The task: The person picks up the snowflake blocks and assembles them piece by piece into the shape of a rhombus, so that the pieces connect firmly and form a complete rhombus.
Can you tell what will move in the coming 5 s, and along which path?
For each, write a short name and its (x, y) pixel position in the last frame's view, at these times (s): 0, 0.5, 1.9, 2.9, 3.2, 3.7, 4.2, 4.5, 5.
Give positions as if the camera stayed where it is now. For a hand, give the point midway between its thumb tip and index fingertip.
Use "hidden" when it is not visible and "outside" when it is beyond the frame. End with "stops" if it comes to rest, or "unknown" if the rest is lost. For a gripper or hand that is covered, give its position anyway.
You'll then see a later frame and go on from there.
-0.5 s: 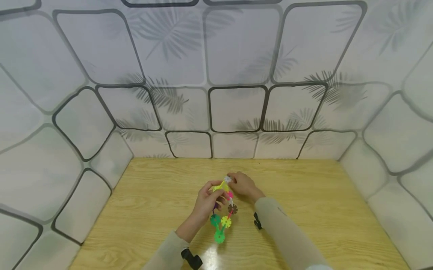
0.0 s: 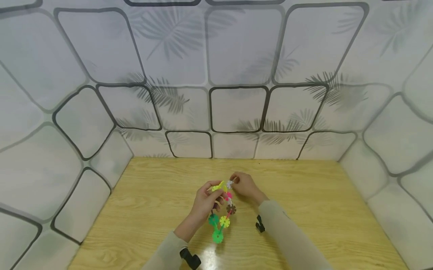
right hand: (231, 183) (232, 176) (230, 172) (233, 172) (232, 180) stops

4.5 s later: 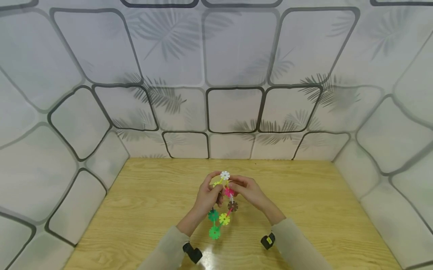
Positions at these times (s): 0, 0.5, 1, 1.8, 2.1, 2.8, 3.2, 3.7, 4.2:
multicolored snowflake block rhombus: (223, 205) (222, 206) (224, 207) (227, 207) (227, 206) (228, 206) (228, 202) (229, 197) (228, 198)

